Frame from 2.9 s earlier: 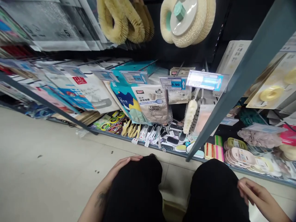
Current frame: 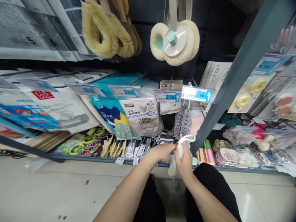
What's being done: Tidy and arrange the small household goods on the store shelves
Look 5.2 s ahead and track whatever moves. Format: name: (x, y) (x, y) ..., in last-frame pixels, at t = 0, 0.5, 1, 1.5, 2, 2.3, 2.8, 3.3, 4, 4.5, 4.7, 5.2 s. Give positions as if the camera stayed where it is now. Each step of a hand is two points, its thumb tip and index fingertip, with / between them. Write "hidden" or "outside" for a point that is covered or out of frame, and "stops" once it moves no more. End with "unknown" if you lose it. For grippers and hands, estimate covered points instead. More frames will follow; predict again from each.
cream braided bath strap: (173, 166) (184, 185) (180, 183) (175, 178) (191, 176) (194, 162) (187, 160) (178, 164) (173, 158) (171, 138) (175, 130) (178, 129)
gray braided bath strap: (183, 122) (185, 125) (188, 127) (190, 130) (180, 144) (171, 162) (175, 166) (169, 169) (161, 172) (154, 169) stops
right hand: (179, 148)/(177, 139) (172, 161)/(168, 153) (169, 164)/(165, 155) (163, 155)/(161, 159) (180, 164)/(176, 173) (196, 145)/(189, 149) (187, 143)/(183, 147) (182, 143)/(178, 150) (178, 135)/(179, 132) (180, 114)/(186, 108) (189, 98)/(194, 95) (189, 105)/(190, 101)

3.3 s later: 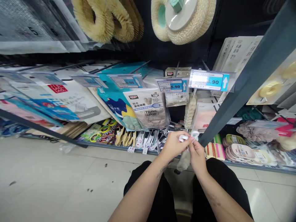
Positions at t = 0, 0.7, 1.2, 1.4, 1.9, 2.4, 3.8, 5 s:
cream braided bath strap: (184, 160) (177, 156) (174, 134) (179, 125) (183, 123) (184, 121) (181, 113) (181, 113)
gray braided bath strap: (175, 164) (165, 168) (156, 164) (155, 164) (154, 164) hidden (176, 150) (183, 157)
left hand: (195, 140)/(192, 139) (182, 132)/(185, 131) (169, 123)/(169, 118) (168, 123)/(167, 117) (168, 125)/(168, 119) (173, 131)/(174, 127) (173, 131)/(177, 120) (184, 132)/(186, 136)
right hand: (189, 139)/(185, 146) (185, 130)/(186, 126) (188, 106)/(195, 99) (199, 87)/(205, 84) (198, 97)/(200, 92) (190, 98)/(191, 93) (182, 129)/(181, 125) (186, 129)/(182, 128)

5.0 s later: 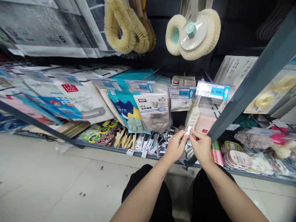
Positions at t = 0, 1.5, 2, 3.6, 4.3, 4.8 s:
gray braided bath strap: (187, 157) hidden (197, 118) (196, 120) (192, 127) (192, 127)
left hand: (188, 135)/(189, 139) (174, 134)/(180, 126) (170, 135)/(177, 128) (166, 130)/(173, 131) (160, 158)/(155, 155) (154, 159)/(154, 159)

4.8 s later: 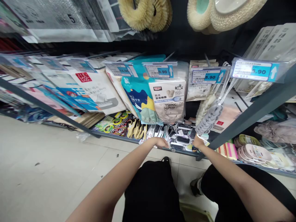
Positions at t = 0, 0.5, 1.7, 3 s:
left hand: (168, 150)/(167, 150) (180, 150)/(182, 140) (165, 148)/(166, 140) (173, 150)/(175, 145)

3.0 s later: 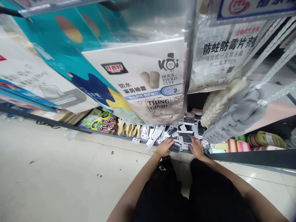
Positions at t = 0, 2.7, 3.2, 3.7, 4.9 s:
white long-handled brush: hidden (177, 178) (172, 138) (175, 147) (180, 142)
left hand: (171, 151)/(175, 144) (181, 170)/(181, 170) (164, 134)/(163, 135) (172, 149)/(169, 145) (224, 182)/(219, 170)

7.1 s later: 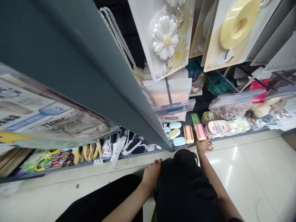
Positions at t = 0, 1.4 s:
right hand: (199, 140)/(206, 138) (188, 131)/(188, 125)

